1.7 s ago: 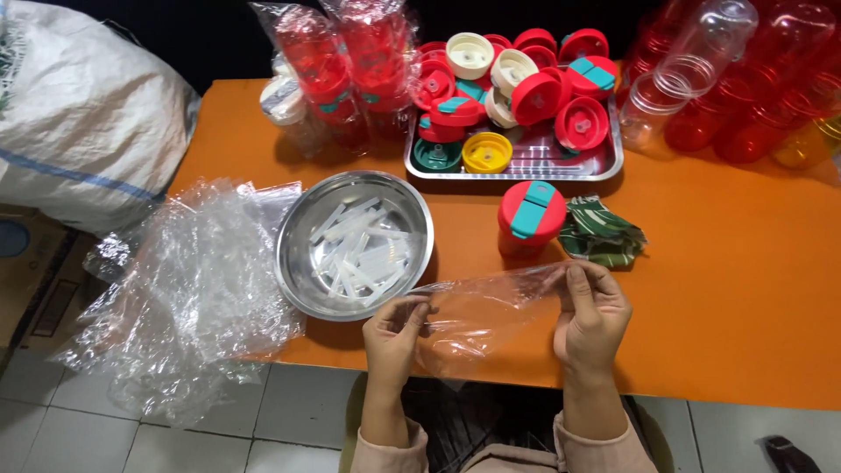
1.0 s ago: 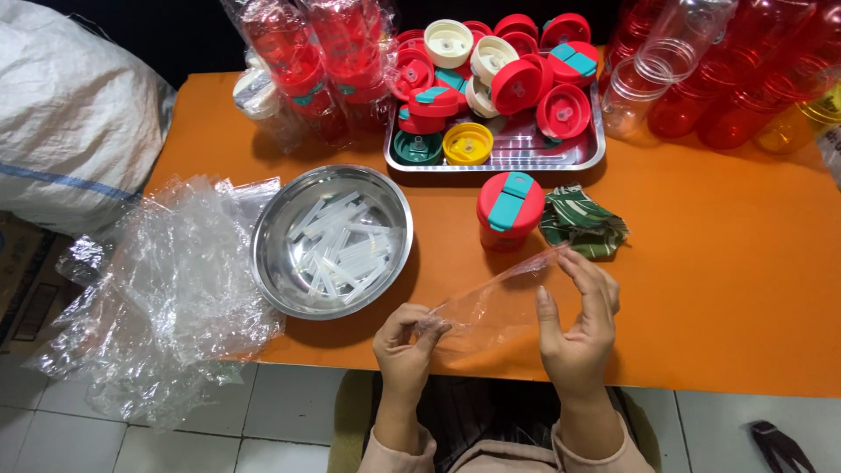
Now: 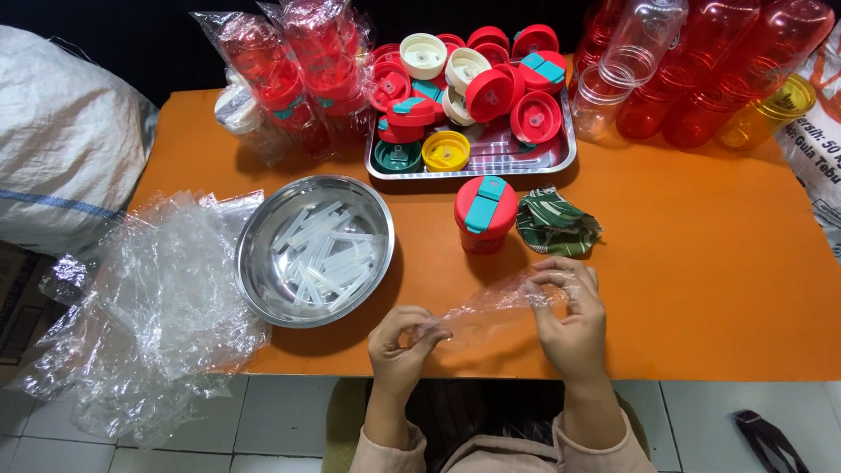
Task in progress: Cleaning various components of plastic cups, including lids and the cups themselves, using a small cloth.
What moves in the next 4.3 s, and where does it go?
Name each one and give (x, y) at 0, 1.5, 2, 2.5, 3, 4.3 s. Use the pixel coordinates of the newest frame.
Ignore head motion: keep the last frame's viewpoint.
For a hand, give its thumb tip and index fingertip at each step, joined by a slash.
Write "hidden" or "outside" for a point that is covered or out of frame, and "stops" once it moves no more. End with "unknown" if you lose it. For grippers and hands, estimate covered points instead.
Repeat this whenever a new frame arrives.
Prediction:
red tumbler with red and teal lid: (485, 215) (485, 215) (485, 215) (485, 215) (485, 215) (535, 219)
clear plastic bag: (493, 315) (502, 283) (487, 287) (470, 283) (440, 250) (453, 234)
left hand: (450, 333)/(434, 327) (411, 280)/(417, 268) (402, 263)/(413, 276) (519, 328)/(441, 253) (465, 274)/(385, 237) (479, 259)/(408, 222)
right hand: (530, 286)/(529, 285) (556, 310)/(543, 299) (568, 313)/(543, 302) (488, 288)/(483, 274) (529, 220)/(511, 194) (580, 241)/(557, 192)

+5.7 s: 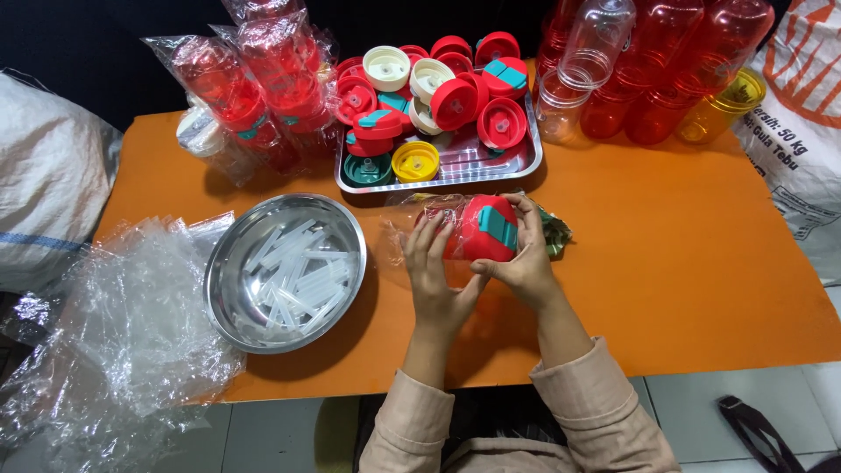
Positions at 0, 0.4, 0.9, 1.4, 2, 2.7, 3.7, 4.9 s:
clear plastic bag: (420, 226) (429, 224) (427, 221) (431, 218) (443, 218) (432, 223) (439, 220) (434, 217)
left hand: (486, 261)/(452, 222) (473, 259)/(452, 222) (456, 240)/(450, 239) (445, 238)/(433, 253) (439, 249)/(434, 242) (439, 255)/(432, 253) (441, 260)/(437, 259) (454, 253)/(434, 249)
right hand: (475, 266)/(507, 196) (475, 277)/(511, 198) (466, 285)/(503, 201) (452, 287)/(492, 206) (449, 279)/(496, 208) (445, 290)/(494, 215) (448, 273)/(509, 206) (449, 274)/(479, 203)

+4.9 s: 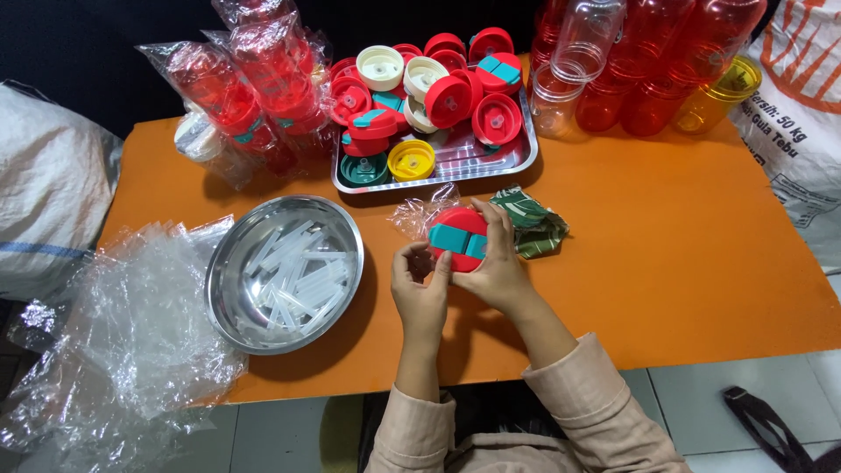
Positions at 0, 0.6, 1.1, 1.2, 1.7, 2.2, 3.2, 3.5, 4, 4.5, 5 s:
red tumbler with red and teal lid: (459, 236) (457, 243) (456, 250) (458, 249) (455, 250) (450, 257) (443, 256) (448, 253) (449, 233) (453, 216) (453, 206)
clear plastic bag: (428, 217) (438, 222) (443, 229) (445, 228) (443, 230) (448, 244) (452, 248) (454, 245) (449, 230) (454, 216) (455, 192)
left hand: (449, 253)/(430, 249) (442, 258)/(422, 251) (452, 272)/(423, 258) (459, 278)/(427, 261) (457, 283)/(424, 267) (437, 285)/(414, 262) (431, 275)/(414, 260) (437, 278)/(412, 259) (433, 236)/(420, 242) (423, 203)/(421, 230) (418, 169)/(421, 195)
right hand: (446, 273)/(473, 202) (463, 235)/(469, 219) (481, 261)/(480, 249) (487, 261)/(487, 251) (491, 265)/(493, 256) (481, 270)/(486, 258) (475, 269)/(474, 271) (472, 277)/(473, 287) (468, 232)/(482, 227) (486, 202)/(496, 216) (494, 173)/(504, 188)

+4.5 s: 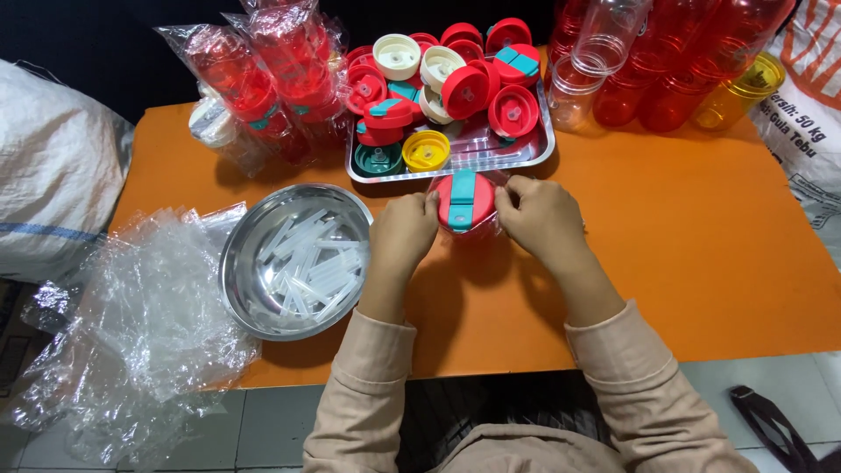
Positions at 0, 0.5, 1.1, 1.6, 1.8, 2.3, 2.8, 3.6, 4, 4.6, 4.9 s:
red tumbler with red and teal lid: (465, 206) (468, 196) (448, 226) (445, 234) (471, 221) (485, 229) (488, 235) (490, 239) (489, 239) (483, 243) (483, 248)
clear plastic bag: (467, 206) (471, 181) (454, 208) (449, 224) (472, 203) (489, 224) (489, 226) (491, 235) (494, 233) (484, 239) (484, 245)
left hand: (436, 193)/(433, 220) (436, 157)/(436, 184) (432, 168)/(432, 189) (438, 171)/(440, 205) (472, 193)/(472, 210) (454, 232)/(458, 218) (460, 236)/(446, 203) (458, 222)/(447, 202) (455, 211)/(458, 202) (431, 214)/(444, 214) (426, 219)/(441, 220)
right hand: (499, 193)/(508, 208) (512, 163)/(520, 179) (516, 161)/(524, 176) (469, 243)/(468, 215) (461, 256)/(471, 198) (505, 212)/(497, 211) (511, 234)/(522, 194) (550, 209)/(537, 210) (572, 204)/(562, 188) (515, 229)/(521, 230) (518, 231)/(522, 233)

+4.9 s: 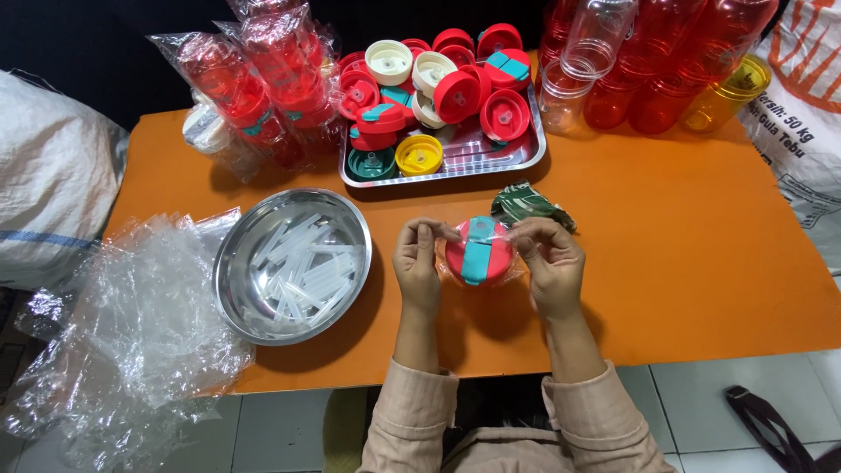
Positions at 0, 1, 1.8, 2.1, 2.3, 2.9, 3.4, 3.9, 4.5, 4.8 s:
red tumbler with red and teal lid: (478, 254) (485, 297) (488, 304) (488, 299) (483, 297) (468, 275) (493, 286) (486, 282) (483, 270) (486, 269)
clear plastic bag: (480, 251) (485, 293) (488, 300) (486, 291) (483, 291) (469, 267) (491, 283) (483, 279) (483, 267) (486, 267)
left hand: (421, 226)/(436, 227) (441, 297)/(455, 290) (453, 272)/(442, 312) (449, 255)/(440, 300) (441, 255)/(436, 296) (424, 272)/(422, 295) (441, 266)/(447, 282) (428, 271)/(443, 278) (444, 252)/(446, 265) (459, 243)/(450, 257)
right hand: (513, 237)/(518, 239) (505, 307)/(504, 284) (522, 283)/(529, 306) (511, 256)/(525, 294) (510, 256)/(522, 288) (532, 269)/(531, 279) (518, 273)/(511, 247) (501, 277)/(499, 272) (513, 266)/(511, 274) (508, 259)/(522, 270)

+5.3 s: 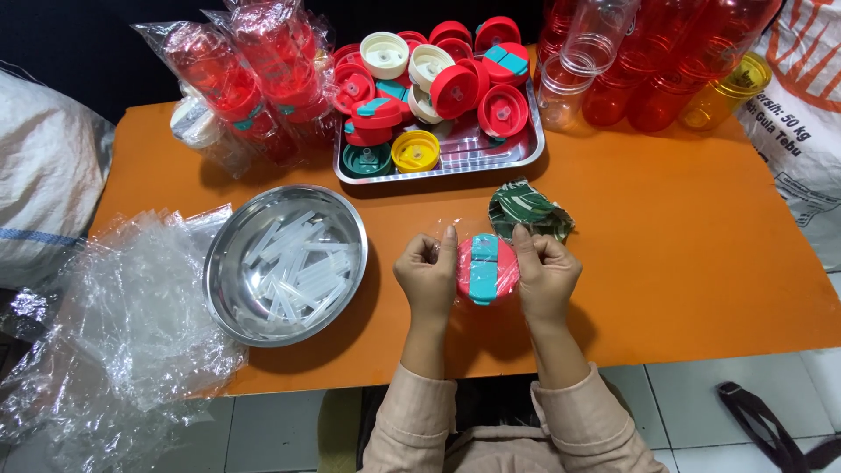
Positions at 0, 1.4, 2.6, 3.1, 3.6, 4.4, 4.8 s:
red tumbler with red and teal lid: (485, 269) (486, 267) (455, 295) (312, 189) (288, 149) (300, 144) (300, 142)
clear plastic bag: (485, 265) (486, 267) (454, 292) (307, 181) (288, 148) (300, 144) (300, 142)
left hand: (451, 231)/(446, 260) (446, 248)/(458, 238) (433, 309)/(424, 271) (313, 227)/(272, 185) (279, 150)/(264, 130) (289, 134)/(284, 138) (279, 130)/(277, 149)
right hand: (517, 229)/(520, 266) (519, 230)/(509, 246) (480, 334)/(485, 275) (357, 231)/(357, 182) (316, 173)/(307, 131) (317, 165)/(323, 127) (344, 170)/(345, 121)

